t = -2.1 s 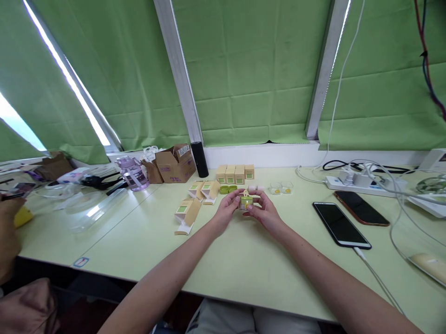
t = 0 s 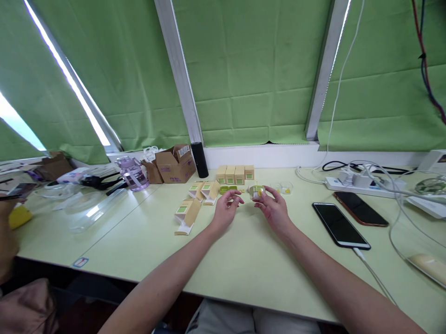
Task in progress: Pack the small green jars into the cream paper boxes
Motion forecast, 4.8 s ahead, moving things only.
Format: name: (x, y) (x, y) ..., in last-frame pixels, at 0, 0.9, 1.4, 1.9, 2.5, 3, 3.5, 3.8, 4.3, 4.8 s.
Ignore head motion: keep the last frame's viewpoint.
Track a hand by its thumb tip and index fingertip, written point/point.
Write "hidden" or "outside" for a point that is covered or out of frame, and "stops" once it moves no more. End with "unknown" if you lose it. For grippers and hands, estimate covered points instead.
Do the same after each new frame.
small clear jar with green lid: (257, 193) (259, 199) (257, 201) stops
cream paper box with green label: (187, 213) (187, 213) (191, 212) (210, 199) (251, 181) (256, 188) (248, 197) (249, 198) (240, 197) (237, 183)
left hand: (242, 196)/(240, 195) (201, 190)/(194, 183) (195, 211)/(190, 198) (201, 203)/(199, 193) (249, 192)/(247, 185) (244, 200)/(239, 180) (237, 200)/(241, 191) (237, 201)/(243, 198) (245, 203)/(235, 188) (234, 189)/(228, 179)
right hand: (261, 192)/(263, 188) (257, 203)/(262, 188) (260, 208)/(259, 192) (261, 210)/(258, 193) (252, 196)/(253, 189) (257, 199)/(258, 189) (262, 204)/(258, 183) (267, 199)/(267, 185) stops

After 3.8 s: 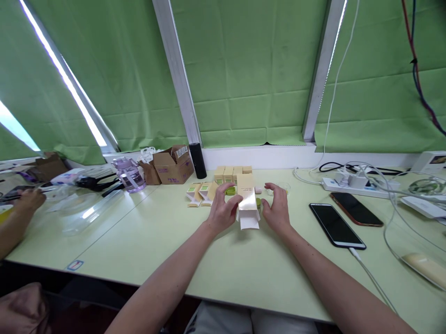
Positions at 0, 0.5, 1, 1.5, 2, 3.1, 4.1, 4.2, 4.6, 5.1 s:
cream paper box with green label: (247, 199) (238, 198) (235, 184) (240, 189) (244, 192) stops
left hand: (235, 202)/(241, 199) (243, 204)/(233, 190) (232, 190)/(226, 180) (236, 191)/(228, 186) (237, 194)/(232, 186) (243, 200)/(241, 191) (247, 203)/(244, 191) (247, 203)/(244, 190) (254, 217)/(245, 185) (247, 206)/(242, 186)
right hand: (265, 200)/(265, 187) (264, 199)/(265, 187) (262, 200)/(263, 187) (256, 204)/(250, 190) (257, 200)/(250, 191) (253, 203)/(249, 190) (253, 201)/(251, 190) (254, 200)/(252, 189) (256, 196)/(255, 187) (254, 198)/(251, 189)

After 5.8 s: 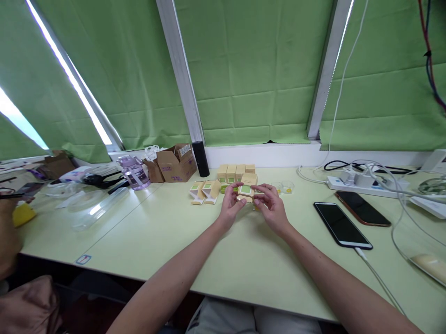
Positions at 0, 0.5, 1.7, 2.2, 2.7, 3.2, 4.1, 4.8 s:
cream paper box with green label: (247, 188) (247, 188) (247, 188) (247, 188) (249, 183) (244, 181) (244, 202) (244, 203)
left hand: (247, 199)/(242, 185) (247, 199)/(241, 186) (248, 197)/(241, 188) (247, 195)/(241, 188) (249, 199)/(245, 185) (243, 194)/(237, 182) (241, 206)/(238, 193) (239, 193)/(240, 191)
right hand: (255, 199)/(252, 188) (254, 200)/(252, 189) (252, 199)/(252, 189) (252, 198)/(252, 190) (252, 199)/(251, 187) (251, 206)/(248, 187) (261, 207)/(259, 196) (264, 205)/(262, 198)

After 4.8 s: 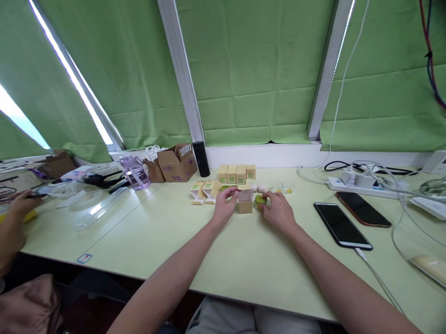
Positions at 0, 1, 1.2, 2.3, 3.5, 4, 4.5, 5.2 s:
small clear jar with green lid: (260, 201) (266, 192) (268, 184) (256, 197) (252, 206) stops
cream paper box with green label: (245, 203) (250, 205) (252, 209) (253, 213) stops
left hand: (239, 193)/(240, 191) (239, 204)/(242, 191) (240, 206)/(246, 192) stops
right hand: (264, 205)/(262, 198) (267, 195)/(268, 187) (269, 189)/(273, 179) (260, 201)/(258, 190) (256, 201)/(253, 204) (256, 200)/(253, 205) (255, 202)/(252, 205) (262, 197)/(256, 198)

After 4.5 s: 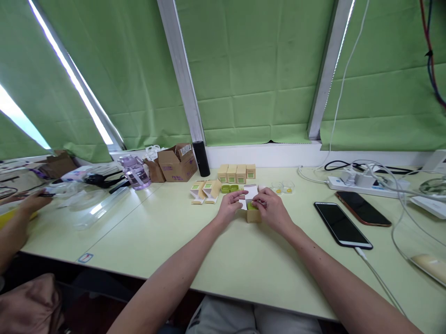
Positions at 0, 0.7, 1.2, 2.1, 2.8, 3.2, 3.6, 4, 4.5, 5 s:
left hand: (242, 207)/(248, 194) (242, 206)/(248, 194) (241, 200)/(248, 193) (252, 201)/(247, 195) stops
right hand: (255, 201)/(252, 205) (262, 196)/(256, 198) (268, 190)/(267, 191) (268, 200)/(267, 190) (266, 200)/(266, 190) (259, 200)/(262, 191) stops

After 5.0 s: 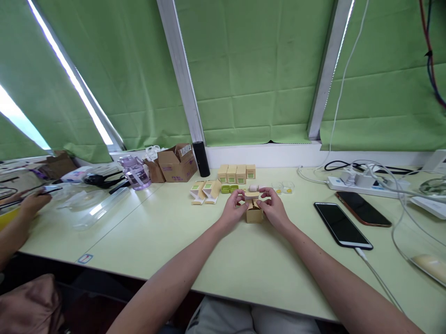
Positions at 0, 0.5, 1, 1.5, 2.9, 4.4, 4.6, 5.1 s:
left hand: (252, 204)/(245, 197) (252, 204)/(246, 200) (247, 203)/(246, 199) (251, 200)/(247, 197) (252, 208)/(249, 199) (241, 197)/(239, 193) stops
right hand: (257, 201)/(259, 192) (261, 197)/(261, 194) (259, 204)/(259, 204) (260, 207)/(259, 208) (261, 212)/(263, 215) (271, 203)/(264, 193) (269, 203)/(266, 196) (268, 210)/(266, 208)

